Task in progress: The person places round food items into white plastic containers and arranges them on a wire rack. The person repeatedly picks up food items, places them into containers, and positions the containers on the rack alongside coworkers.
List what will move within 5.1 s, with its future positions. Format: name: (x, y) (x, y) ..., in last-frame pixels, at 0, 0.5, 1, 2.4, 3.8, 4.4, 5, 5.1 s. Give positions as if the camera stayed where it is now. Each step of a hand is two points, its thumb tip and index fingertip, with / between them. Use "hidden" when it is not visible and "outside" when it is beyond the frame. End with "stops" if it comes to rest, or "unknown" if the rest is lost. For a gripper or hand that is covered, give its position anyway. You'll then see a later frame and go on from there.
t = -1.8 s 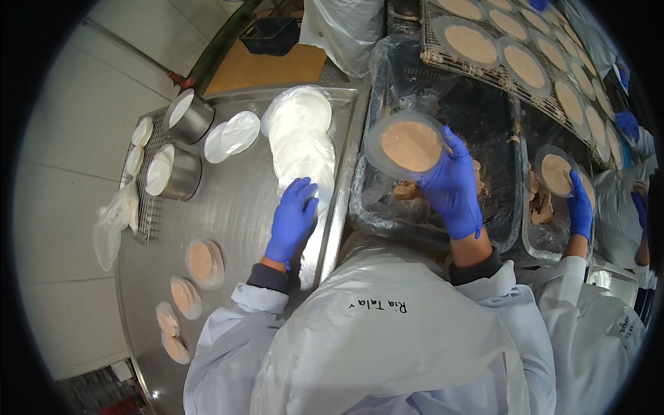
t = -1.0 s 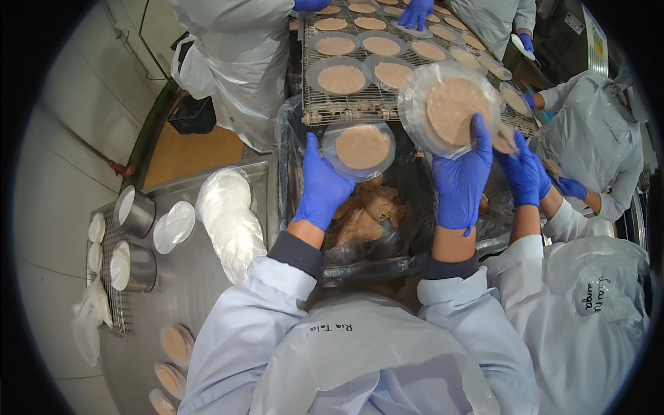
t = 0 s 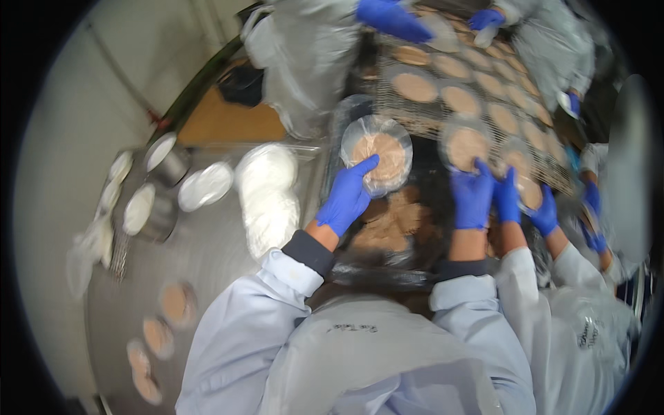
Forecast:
round patty on plastic film: (378, 161) (175, 305) hidden hidden hidden hidden hidden hidden
round patty on plastic film: (466, 147) (435, 153) (465, 145) hidden hidden hidden hidden hidden
round patty on plastic film: (414, 87) (414, 87) (435, 129) (395, 167) (460, 134) (262, 247) (177, 301) (177, 301)
round patty on plastic film: hidden hidden hidden hidden (454, 177) (452, 139) (390, 196) (378, 199)
left hand: (374, 157)/(378, 151) (183, 239)/(179, 231) (395, 117)/(403, 115) (371, 150)/(386, 150) (405, 124)/(400, 108) (380, 138)/(388, 136) (322, 219)/(317, 206) (291, 242)/(288, 229)
right hand: (478, 157)/(473, 148) (450, 159)/(440, 150) (468, 154)/(461, 147) (483, 157)/(474, 144) (462, 174)/(450, 160) (475, 145)/(460, 137) (411, 194)/(393, 186) (394, 192)/(388, 181)

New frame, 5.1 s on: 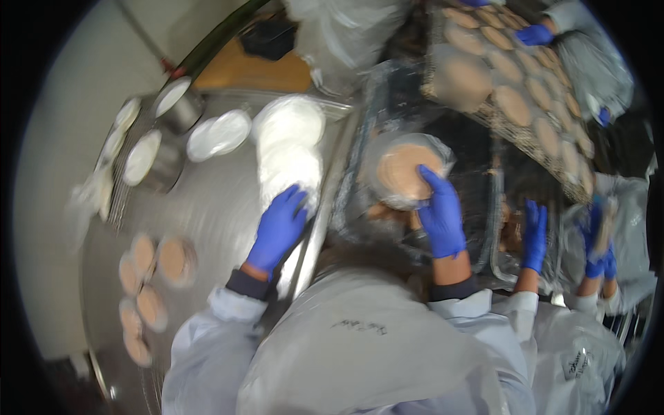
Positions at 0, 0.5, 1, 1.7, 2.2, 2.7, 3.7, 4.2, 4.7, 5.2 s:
round patty on plastic film: (407, 171) (462, 91) (417, 140) (508, 129) (588, 136) hidden hidden hidden hidden hidden
round patty on plastic film: hidden (495, 62) (495, 62) (495, 62) (449, 127) (464, 125) (179, 270) stops
round patty on plastic film: hidden hidden hidden hidden (533, 79) (533, 79) (516, 118) (508, 133) (437, 164) (506, 148)
left hand: (306, 206)/(304, 190) (355, 127)/(359, 117) (398, 124)/(406, 122) (406, 92)/(416, 90) (384, 102)/(401, 103) (419, 86)/(438, 93) (177, 245)/(182, 231) (443, 108)/(444, 106) (291, 199)/(290, 183) (391, 120)/(387, 100)
right hand: (429, 166)/(422, 154) (506, 157)/(493, 147) (537, 131)/(531, 121) (535, 156)/(505, 143) (567, 131)/(581, 125) (515, 168)/(503, 159) (490, 140)/(478, 133) (507, 139)/(500, 125) (439, 167)/(424, 151) (514, 150)/(497, 133)

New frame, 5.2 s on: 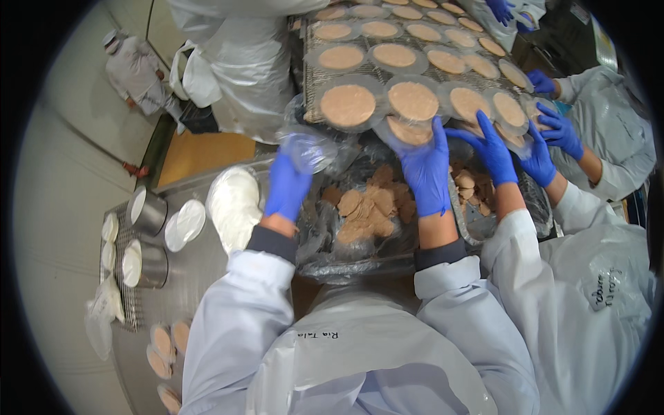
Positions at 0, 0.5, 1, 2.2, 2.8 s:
round patty on plastic film: (411, 130) (439, 115) (350, 171) hidden hidden
round patty on plastic film: (348, 105) (372, 146) (350, 173) hidden hidden
round patty on plastic film: hidden (357, 42) (357, 42) (357, 42) (341, 164)
round patty on plastic film: hidden (418, 42) (418, 42) (418, 42) (429, 128)
left hand: (309, 155)/(300, 138) (320, 128)/(358, 122) (319, 149)/(345, 146) (237, 200)/(244, 190) (314, 154)/(326, 144)
right hand: (432, 123)/(413, 115) (445, 120)/(436, 105) (459, 134)/(434, 126) (392, 116)/(402, 97) (439, 121)/(425, 107)

